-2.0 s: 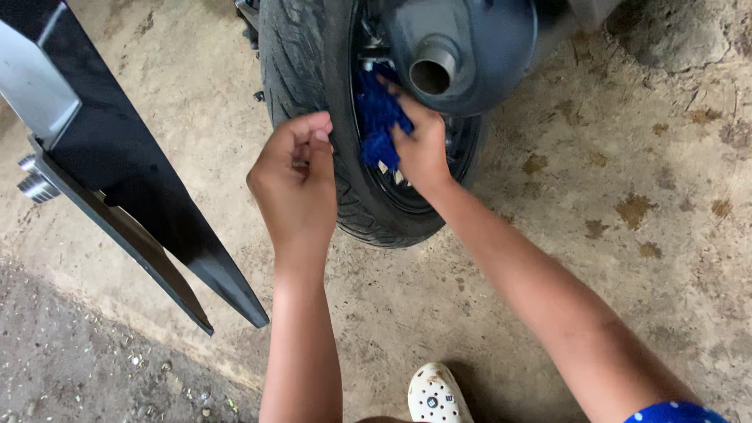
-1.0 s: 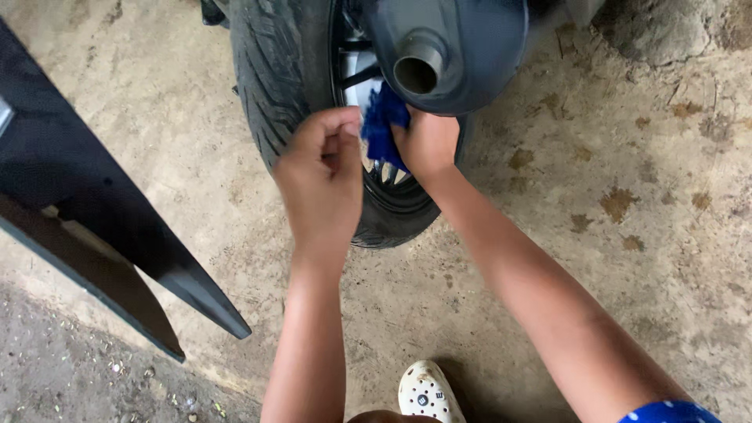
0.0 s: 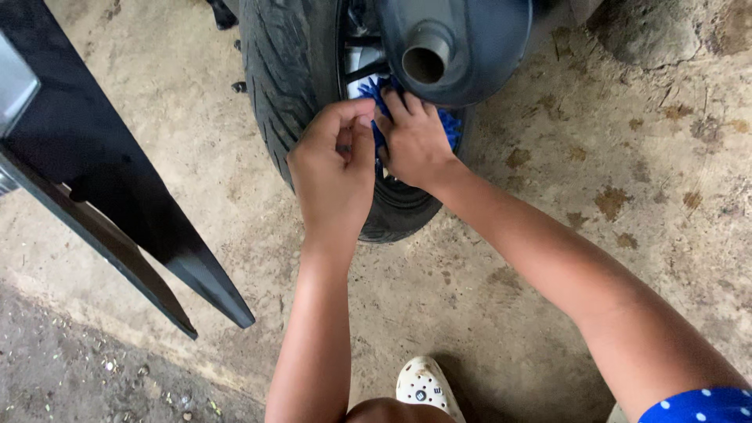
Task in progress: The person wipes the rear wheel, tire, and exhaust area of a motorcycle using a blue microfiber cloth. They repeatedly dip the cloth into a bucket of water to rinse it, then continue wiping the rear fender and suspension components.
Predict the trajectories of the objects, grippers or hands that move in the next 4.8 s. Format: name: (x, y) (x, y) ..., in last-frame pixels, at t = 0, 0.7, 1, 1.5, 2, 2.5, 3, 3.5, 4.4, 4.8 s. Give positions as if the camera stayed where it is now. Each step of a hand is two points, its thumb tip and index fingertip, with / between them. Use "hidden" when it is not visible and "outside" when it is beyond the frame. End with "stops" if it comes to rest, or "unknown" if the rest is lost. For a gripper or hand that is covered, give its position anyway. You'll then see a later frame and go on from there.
blue microfiber wash mitt: (405, 118) (388, 112) (403, 110) (413, 121) (414, 136) (408, 149) (413, 144) (436, 197) (415, 147) (425, 158)
left hand: (364, 115)/(369, 104) (367, 115)/(371, 103) (366, 114)/(371, 103) (363, 121)/(367, 111) (365, 121)/(370, 113) (369, 124)/(374, 114) (377, 124)/(383, 115) (382, 129)/(386, 121) (396, 136)/(402, 127) (411, 141)/(416, 131)
right hand: (385, 150)/(378, 109) (397, 130)/(384, 115) (374, 139)/(368, 108) (361, 165)/(354, 143) (420, 135)/(427, 126) (408, 154)/(407, 138) (422, 169)/(400, 148) (440, 197)/(423, 184) (404, 152)/(437, 117) (424, 151)/(437, 138)

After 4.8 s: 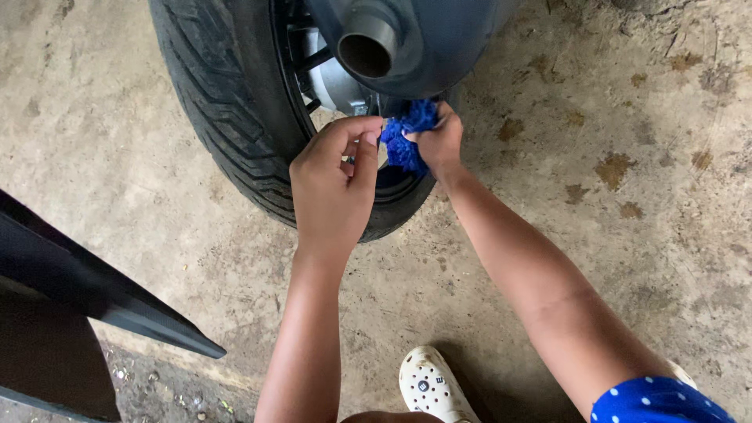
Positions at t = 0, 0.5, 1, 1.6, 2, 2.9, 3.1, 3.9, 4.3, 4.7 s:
blue microfiber wash mitt: (408, 136) (400, 146) (413, 128) (398, 128) (392, 115) (333, 49) (332, 60) (342, 39) (334, 34) (354, 39)
left hand: (374, 133)/(378, 121) (392, 136)/(395, 124) (377, 137)/(381, 129) (381, 147)/(379, 124) (380, 150)/(379, 146) (368, 146)/(362, 143) (364, 148)/(359, 143) (368, 144)/(365, 138) (370, 140)/(369, 133) (368, 140)/(368, 132)
right hand: (405, 128)/(418, 113) (390, 129)/(412, 111) (417, 109)/(433, 86) (406, 129)/(405, 98) (391, 134)/(390, 95) (366, 92)/(344, 54) (354, 94)/(325, 36) (362, 70)/(346, 19) (337, 42)/outside (374, 40)/outside

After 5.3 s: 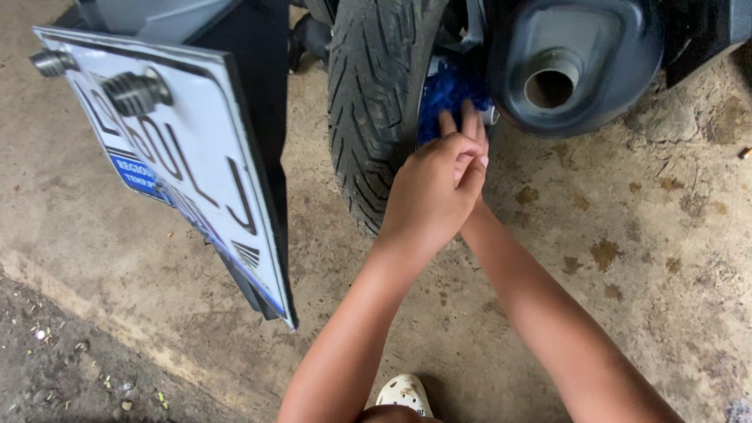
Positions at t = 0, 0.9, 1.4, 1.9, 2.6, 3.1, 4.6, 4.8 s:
blue microfiber wash mitt: (450, 96) (437, 79) (445, 71) (452, 70) (440, 71) (425, 107) (489, 247) (478, 250)
left hand: (484, 159)/(474, 151) (493, 164)/(485, 159) (496, 167)/(487, 162) (485, 143)/(468, 107) (477, 141)/(474, 121) (414, 134)/(414, 112) (481, 217)/(462, 205) (475, 230)/(464, 221)
right hand: (434, 138)/(446, 111) (455, 57)/(459, 40) (443, 79)/(465, 51) (455, 68)/(465, 52) (443, 76)/(453, 53) (430, 93)/(450, 68) (515, 234)/(514, 206) (509, 229)/(506, 208)

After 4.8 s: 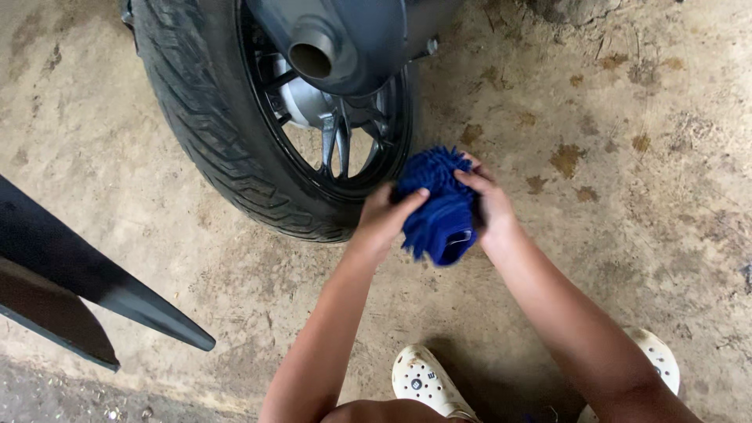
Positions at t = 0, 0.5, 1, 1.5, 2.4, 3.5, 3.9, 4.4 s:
blue microfiber wash mitt: (438, 206) (429, 200) (399, 145) (392, 161) (376, 194) (449, 177) (486, 163) (491, 92)
left hand: (422, 189)/(418, 182) (426, 194)/(407, 178) (420, 196)/(396, 168) (417, 203)/(404, 183) (304, 143)/(302, 129) (389, 174)/(373, 132) (460, 212)/(460, 147) (429, 103)/(430, 49)
right hand: (459, 175)/(455, 153) (445, 184)/(429, 177) (405, 148)/(402, 124) (395, 114)/(397, 110) (371, 181)/(371, 175) (452, 190)/(413, 159) (493, 188)/(445, 119) (550, 101)/outside

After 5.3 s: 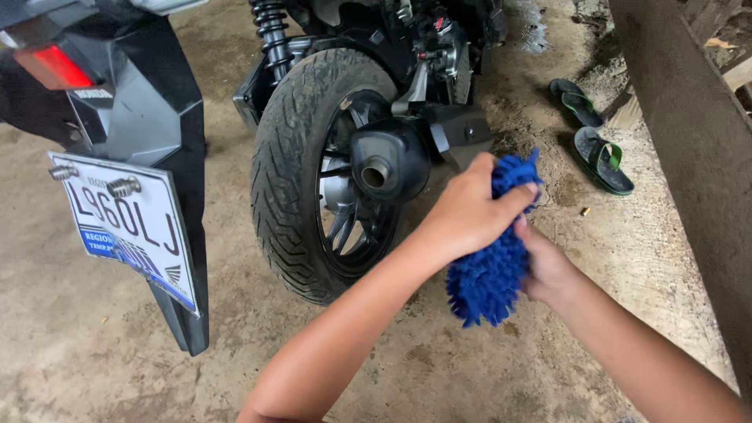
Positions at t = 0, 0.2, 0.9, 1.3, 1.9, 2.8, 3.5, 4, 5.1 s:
blue microfiber wash mitt: (493, 241) (477, 240) (437, 169) (438, 167) (457, 203) (359, 204) (366, 179) (369, 193) (365, 182)
left hand: (530, 188)/(496, 181) (477, 185)/(453, 169) (358, 133)/(349, 134) (352, 131)/(349, 133) (371, 149)/(378, 179) (374, 198)/(375, 164) (358, 175)/(378, 150) (378, 163)/(364, 146) (370, 163)/(363, 144)
right hand: (515, 222)/(483, 221) (502, 225)/(485, 207) (413, 200)/(401, 163) (405, 184)/(396, 158) (480, 173)/(484, 145) (367, 205)/(359, 192) (413, 262)/(415, 242) (413, 263)/(412, 246) (416, 264)/(413, 254)

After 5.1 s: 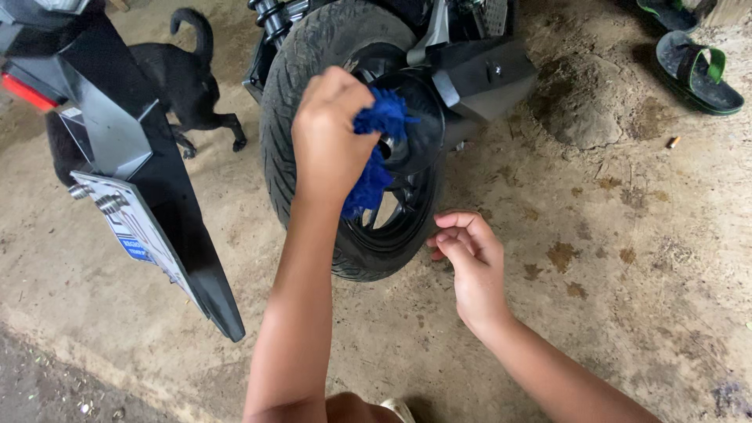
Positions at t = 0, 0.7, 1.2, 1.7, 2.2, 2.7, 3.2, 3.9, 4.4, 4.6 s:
blue microfiber wash mitt: (371, 150) (382, 186) (405, 187) (430, 191) (434, 192) (410, 181) (467, 187) (486, 219) (418, 137) (411, 136)
left hand: (375, 126)/(361, 105) (375, 144)/(376, 144) (397, 150)/(409, 151) (425, 147)/(449, 155) (411, 151)/(434, 158) (373, 141)/(381, 139) (430, 134)/(463, 130) (494, 167)/(501, 165) (398, 158)/(373, 160) (391, 150)/(370, 152)
right hand: (444, 236)/(439, 225) (442, 239)/(438, 231) (405, 221)/(408, 178) (418, 215)/(408, 184) (427, 221)/(423, 190) (434, 232)/(440, 197) (571, 207)/(566, 182) (501, 188)/(506, 168) (413, 113)/(417, 91) (410, 122)/(408, 102)

